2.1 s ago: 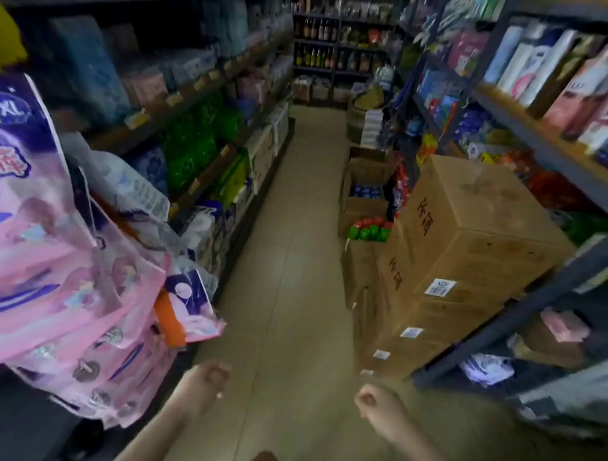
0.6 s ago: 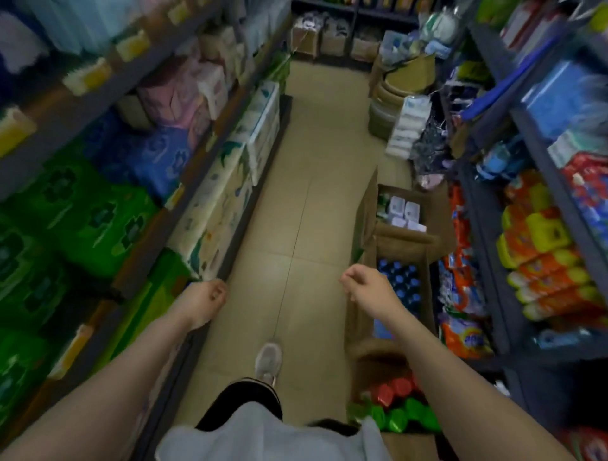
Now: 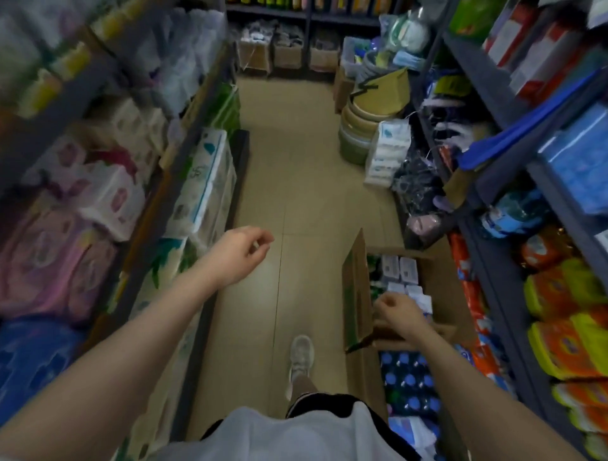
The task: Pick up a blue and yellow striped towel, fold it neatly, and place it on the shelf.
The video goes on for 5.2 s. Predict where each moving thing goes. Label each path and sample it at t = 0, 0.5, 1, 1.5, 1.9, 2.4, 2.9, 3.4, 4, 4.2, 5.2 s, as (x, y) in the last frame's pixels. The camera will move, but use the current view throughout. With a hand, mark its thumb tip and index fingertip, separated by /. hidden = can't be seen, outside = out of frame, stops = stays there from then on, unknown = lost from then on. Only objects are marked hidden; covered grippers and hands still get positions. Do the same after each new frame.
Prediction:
left hand: (268, 243)/(272, 236) (259, 147)/(260, 150) (316, 38)/(317, 41) (364, 16)/(366, 19) outside outside outside outside outside outside outside
right hand: (376, 302)/(374, 312) (335, 107)/(336, 115) (364, 72)/(364, 78) (406, 27)/(404, 31) outside outside outside outside outside outside outside

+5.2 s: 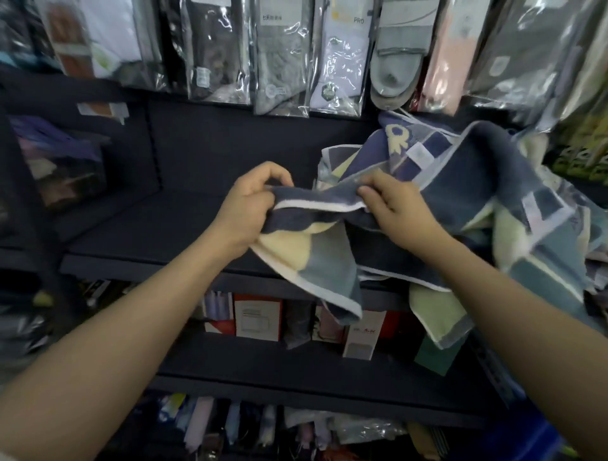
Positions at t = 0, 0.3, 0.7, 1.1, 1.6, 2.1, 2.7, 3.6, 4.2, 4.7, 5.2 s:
blue and yellow striped towel: (442, 219) (269, 349) outside outside outside outside outside outside outside outside outside
left hand: (276, 197)/(293, 189) (167, 251)/(148, 270) (5, 380)/outside outside outside (39, 404)/(19, 395) outside (14, 394)/(30, 413) (45, 356)/(30, 358) (52, 416)/(68, 360) (36, 365)/(39, 376)
right hand: (360, 187)/(357, 195) (182, 291)/(179, 270) (30, 342)/(38, 361) (46, 350)/(20, 344) (104, 376)/(104, 389) (7, 390)/outside (140, 393)/(137, 408) (81, 417)/(94, 422) (87, 372)/(92, 340) (78, 374)/(73, 382) (87, 371)/(79, 365)

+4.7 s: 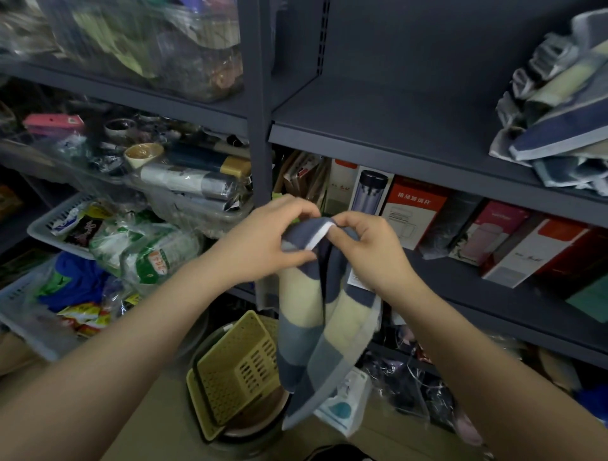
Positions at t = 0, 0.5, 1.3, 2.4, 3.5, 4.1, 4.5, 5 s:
blue and yellow striped towel: (321, 309) (309, 303) (322, 290) (312, 292) (390, 129) (377, 165) (394, 154) (392, 156)
left hand: (316, 253)/(322, 212) (297, 210)/(308, 219) (303, 222)/(322, 228) (313, 225)/(327, 222) outside (377, 97)/(359, 87) (382, 96)/(365, 86) (362, 101)/(349, 83)
right hand: (328, 226)/(321, 232) (331, 226)/(326, 219) (333, 237)/(335, 243) (321, 231)/(327, 226) (415, 39)/(429, 34) (396, 96)/(400, 106) (460, 80)/(465, 80) (394, 117)/(393, 101)

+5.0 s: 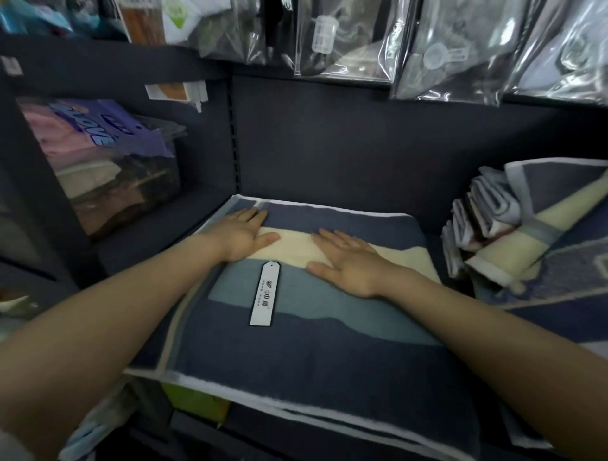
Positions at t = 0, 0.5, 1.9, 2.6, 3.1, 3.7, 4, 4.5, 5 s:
blue and yellow striped towel: (313, 309) (284, 329) (259, 337) (226, 338) (220, 380) (260, 322) (265, 329) (280, 359) (272, 354)
left hand: (276, 234)/(265, 207) (210, 243)/(213, 235) (119, 292)/(144, 308) (99, 302)/(118, 304) (90, 347)/(83, 328) (243, 310)/(237, 266) (241, 310)/(230, 263) (419, 424)/(401, 382) (404, 369)/(379, 337)
right hand: (308, 265)/(314, 234) (236, 285)/(238, 281) (135, 329)/(131, 311) (341, 392)/(325, 340) (348, 457)/(373, 376) (294, 327)/(300, 287) (382, 325)/(382, 293) (449, 446)/(415, 392) (396, 354)/(386, 341)

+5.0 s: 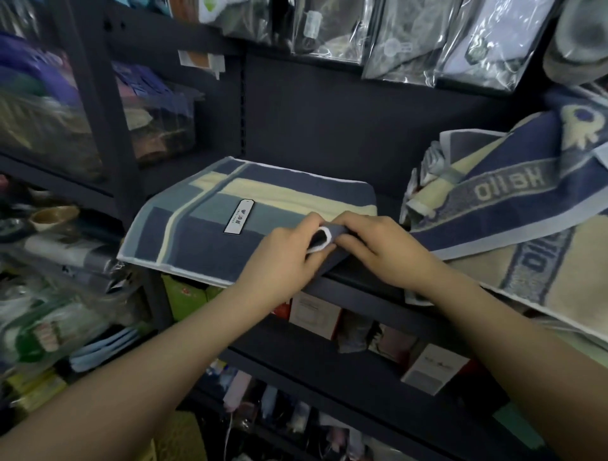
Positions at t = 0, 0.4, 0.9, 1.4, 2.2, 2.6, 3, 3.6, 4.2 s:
blue and yellow striped towel: (252, 219) (259, 222) (299, 216) (248, 241) (237, 227) (237, 239) (236, 238) (220, 238) (225, 230)
left hand: (336, 241)/(324, 224) (263, 189)/(285, 191) (290, 178)/(313, 156) (219, 209)/(211, 224) (217, 158)/(221, 171) (211, 182)/(194, 195) (203, 178)/(195, 191) (181, 158)/(183, 183) (173, 179)/(158, 184)
right hand: (334, 236)/(331, 233) (365, 207)/(357, 213) (382, 126)/(371, 118) (255, 173)/(241, 170) (268, 141)/(268, 150) (256, 170)/(252, 167) (250, 157)/(254, 172) (243, 160)/(244, 164) (271, 162)/(279, 170)

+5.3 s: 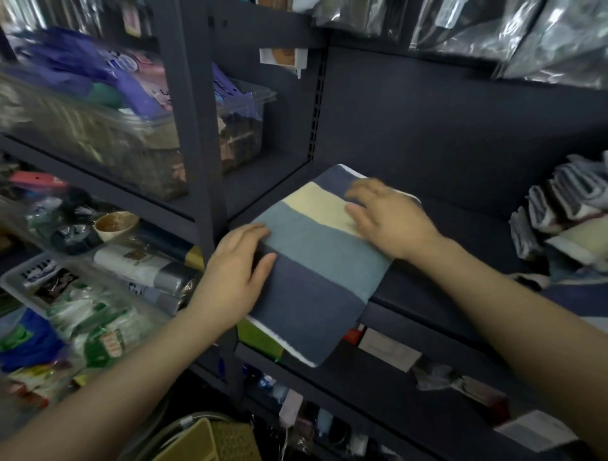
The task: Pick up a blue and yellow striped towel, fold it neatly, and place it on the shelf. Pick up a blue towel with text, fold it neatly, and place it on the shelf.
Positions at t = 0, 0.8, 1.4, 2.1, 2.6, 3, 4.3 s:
blue and yellow striped towel: (318, 257) (318, 262) (319, 219) (309, 218) stops
left hand: (274, 249)/(267, 223) (257, 270)/(264, 269) (284, 222)/(288, 217) (353, 280)/(323, 209) (468, 245)/(456, 217) outside (557, 314)/(507, 261)
right hand: (347, 205)/(348, 190) (360, 244)/(379, 224) (338, 200)/(359, 197) (376, 189)/(385, 177) (520, 255)/(527, 243) outside (478, 261)/(481, 239)

